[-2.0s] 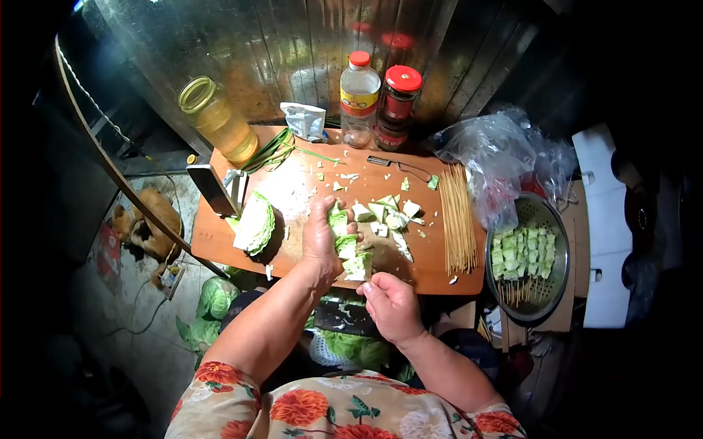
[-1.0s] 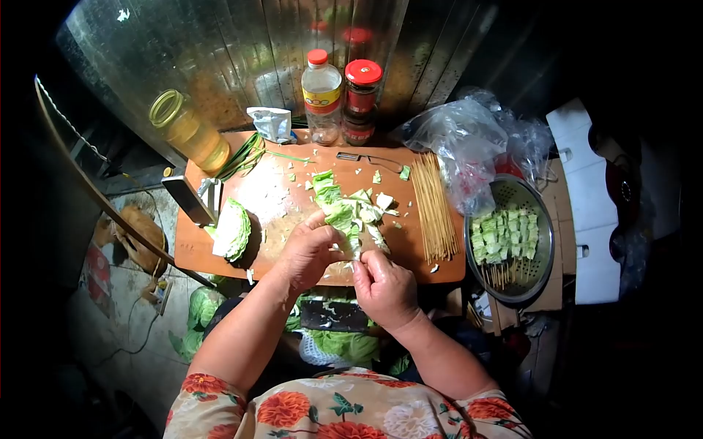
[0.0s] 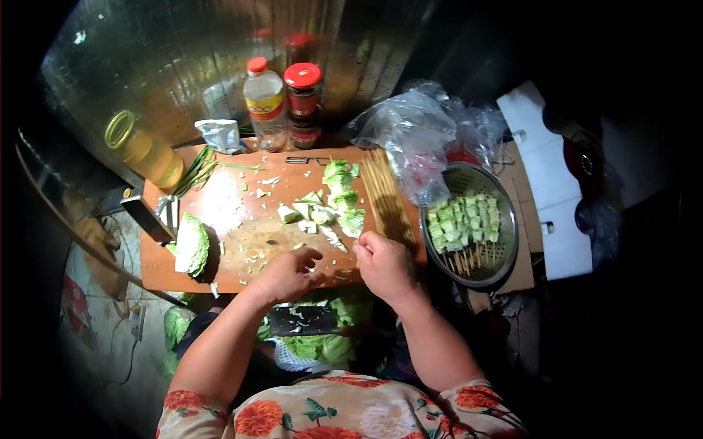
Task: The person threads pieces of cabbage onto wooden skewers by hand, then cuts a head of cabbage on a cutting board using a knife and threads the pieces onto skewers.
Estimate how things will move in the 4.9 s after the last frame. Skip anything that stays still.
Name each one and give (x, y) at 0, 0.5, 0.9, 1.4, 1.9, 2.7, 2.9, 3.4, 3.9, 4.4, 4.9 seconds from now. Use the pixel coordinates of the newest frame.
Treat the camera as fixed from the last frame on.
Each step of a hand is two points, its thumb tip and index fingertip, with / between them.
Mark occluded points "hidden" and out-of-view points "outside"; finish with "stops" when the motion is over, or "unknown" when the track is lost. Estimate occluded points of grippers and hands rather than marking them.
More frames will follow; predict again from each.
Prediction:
skewer loaded with cabbage: (344, 200) (452, 200) (445, 236) (436, 229) stops
wooden skewer: hidden hidden hidden hidden hidden hidden hidden hidden hidden (318, 200) (277, 227)
green cabbage chunk: hidden hidden hidden hidden hidden hidden (285, 213) (285, 213) (288, 212) (280, 201) (242, 186)
left hand: (319, 276)/(316, 258) (325, 297)/(322, 271) (329, 300)/(328, 271) (324, 308)/(327, 278) (320, 311)/(320, 282) (320, 314)/(320, 288) (319, 314)/(321, 288) (272, 216)/(264, 205) (283, 211)/(279, 205) (279, 202)/(273, 194) (235, 191)/(235, 181)
right hand: (359, 245)/(362, 247) (453, 232)/(451, 235) (451, 273)/(450, 277) (440, 261)/(446, 266) (424, 197)/(441, 184) (416, 194)/(422, 179) (422, 196)/(430, 181) (378, 232)/(386, 231) (379, 231)/(387, 235) (344, 245)/(350, 248) (316, 265)/(320, 267)

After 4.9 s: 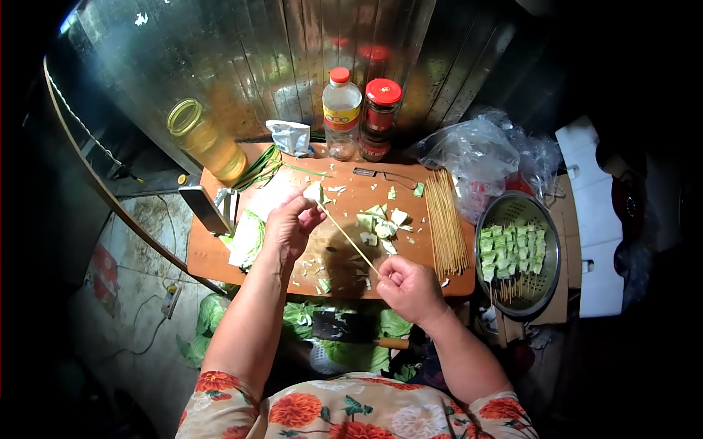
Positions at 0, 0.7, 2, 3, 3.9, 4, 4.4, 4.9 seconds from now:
wooden skewer: (349, 239) (344, 238) (427, 209) (382, 225) (397, 208) (397, 208) (407, 206) (415, 203)
green cabbage chunk: (314, 193) (314, 189) (435, 233) (397, 248) (405, 227) (405, 228) (413, 227) (418, 225)
pale cabbage chunk: hidden hidden hidden (344, 195) (382, 257) (383, 257) (386, 259) (392, 259)
left hand: (307, 197)/(306, 186) (313, 202)/(309, 180) (381, 239)/(394, 221) (330, 189)/(340, 186) (373, 254)/(379, 245) (373, 254)/(379, 245) (377, 256)/(381, 246) (380, 262)/(385, 248)
right hand: (383, 280)/(386, 282) (368, 278)/(366, 279) (440, 252)/(433, 257) (404, 270)/(400, 274) (400, 256)/(399, 250) (400, 255)/(398, 248) (403, 258)/(404, 251) (406, 256)/(408, 249)

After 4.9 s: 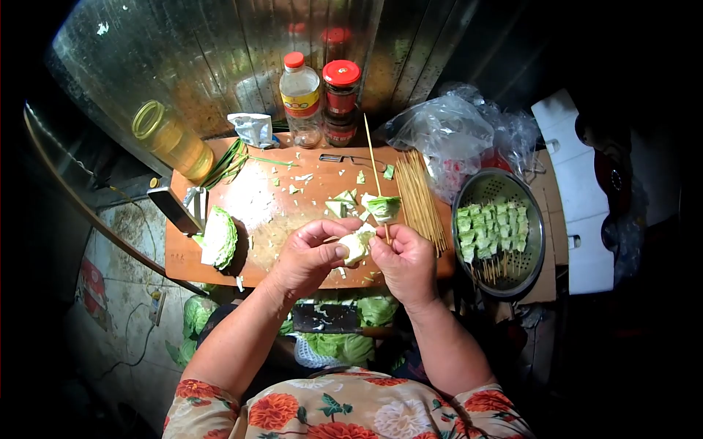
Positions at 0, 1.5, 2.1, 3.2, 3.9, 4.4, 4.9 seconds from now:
wooden skewer: (378, 184) (317, 235) (313, 239) (335, 221) (380, 204) (368, 217) (323, 233)
green cabbage chunk: (382, 207) (335, 252) (331, 255) (350, 241) (389, 225) (380, 238) (341, 248)
pale cabbage chunk: (356, 245) (276, 182) (267, 180) (339, 226) (382, 205) (370, 221) (327, 233)
small cabbage piece: hidden hidden hidden hidden hidden (330, 191) (292, 178)
left hand: (341, 249)/(347, 234) (271, 187)/(271, 183) (268, 188)/(259, 174) (318, 222)/(329, 218) (334, 208)/(329, 198) (327, 191)/(325, 188) (284, 184)/(279, 176)
right hand: (372, 241)/(373, 234) (350, 273)/(344, 277) (343, 279)/(344, 284) (354, 264)/(352, 270) (398, 246)/(386, 256) (388, 257)/(379, 266) (349, 270)/(345, 277)

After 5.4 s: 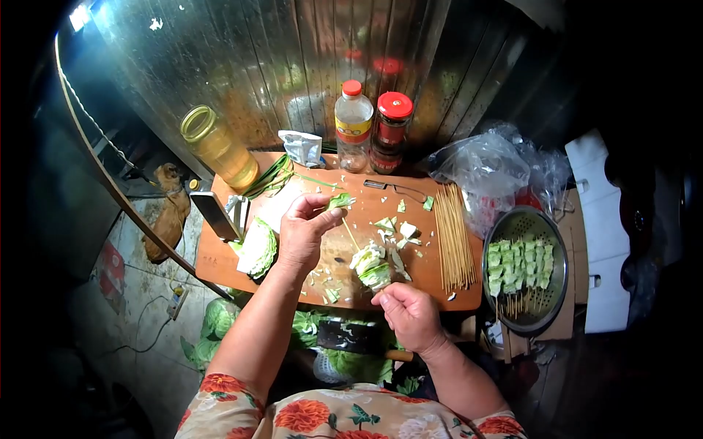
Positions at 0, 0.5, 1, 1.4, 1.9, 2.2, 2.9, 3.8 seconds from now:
wooden skewer: (365, 259) (386, 242) (432, 230) (437, 231) (401, 247) (389, 250) (412, 244) (473, 230)
green cabbage chunk: (377, 275) (395, 264) (439, 255) (443, 255) (413, 268) (402, 271) (418, 267) (474, 256)
small cabbage piece: (341, 202) (385, 232) (430, 225) (435, 224) (400, 241) (387, 243) hidden hidden
small cabbage piece: hidden hidden hidden hidden (375, 197) (363, 195) (410, 226) (471, 209)
left hand: (336, 210)/(329, 200) (364, 231)/(370, 224) (378, 220)/(371, 211) (384, 225)/(379, 223) (366, 199)/(365, 195) (357, 201)/(355, 190) (392, 228)/(398, 217) (415, 225)/(407, 219)
right hand: (382, 299)/(376, 303) (400, 285)/(392, 294) (443, 274)/(431, 281) (448, 274)/(436, 281) (419, 288)/(411, 296) (406, 291)/(400, 300) (422, 284)/(411, 293) (475, 277)/(462, 282)

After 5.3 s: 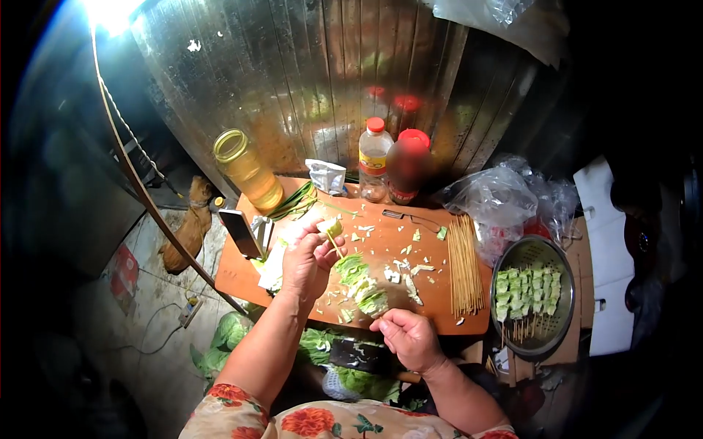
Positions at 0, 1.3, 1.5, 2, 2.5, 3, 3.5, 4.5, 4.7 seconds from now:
wooden skewer: (356, 279) (427, 254) (460, 252) (471, 257) (476, 250) (432, 265) (445, 280) stops
cabbage wedge: (274, 268) (274, 268) (274, 268) (274, 268) (274, 268) (280, 265) (287, 269) (325, 284) (336, 287)
cleaver with wooden handle: (360, 356) (360, 356) (360, 356) (360, 356) (360, 356) (360, 356) (360, 356) (368, 353) (392, 301)
green cabbage chunk: (372, 302) (432, 279) (462, 278) (474, 283) (480, 279) hidden hidden hidden hidden
small pale cabbage piece: (330, 227) (425, 224) (462, 221) (475, 224) (483, 218) hidden hidden hidden hidden
left hand: (321, 235)/(321, 222) (356, 242)/(355, 224) (361, 274)/(346, 253) (422, 276)/(423, 253) (384, 374)/(397, 369) (260, 268)/(252, 262) (286, 272)/(276, 278) (323, 287)/(309, 267) (328, 294)/(312, 273)
right hand: (382, 324)/(375, 329) (435, 299)/(423, 306) (464, 295)/(450, 300) (475, 300)/(462, 304) (479, 298)/(466, 303) (435, 294)/(435, 296) (419, 325)/(421, 322) (417, 381)/(417, 373) (425, 357)/(423, 347)

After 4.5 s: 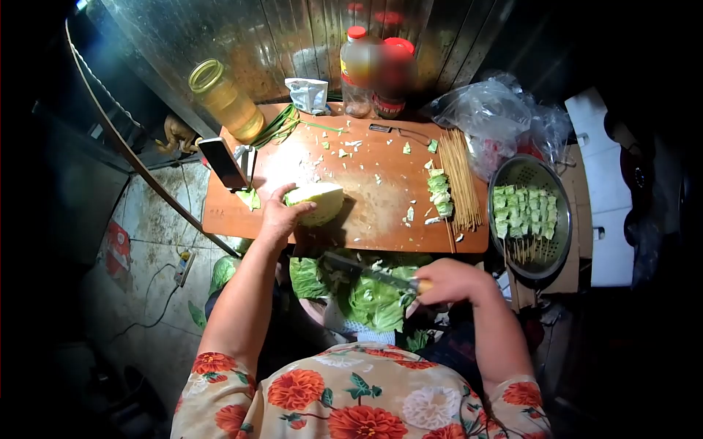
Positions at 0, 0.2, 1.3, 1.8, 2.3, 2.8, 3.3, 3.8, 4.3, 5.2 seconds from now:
cabbage wedge: (315, 204) (327, 208) (347, 210) (339, 210) (312, 198) (321, 205) (338, 218) (347, 221) (348, 222) (352, 216)
cleaver with wooden handle: (368, 272) (388, 210) (347, 203) (348, 200) (378, 202) (386, 194) (392, 186) stops
left hand: (313, 205)/(297, 187) (319, 215)/(301, 194) (347, 221)/(331, 198) (341, 218)/(329, 198) (311, 194)/(292, 193) (314, 193)/(304, 202) (329, 213)/(321, 212) (348, 226)/(341, 215) (352, 225)/(343, 215) (343, 220)/(348, 220)
right hand: (424, 300)/(422, 292) (430, 271)/(426, 261) (386, 253)/(392, 247) (383, 242)/(386, 234) (418, 235)/(418, 228) (428, 233)/(427, 221) (406, 225)/(408, 213) (356, 238)/(357, 210) (357, 236)/(360, 211) (329, 250)/(321, 221)

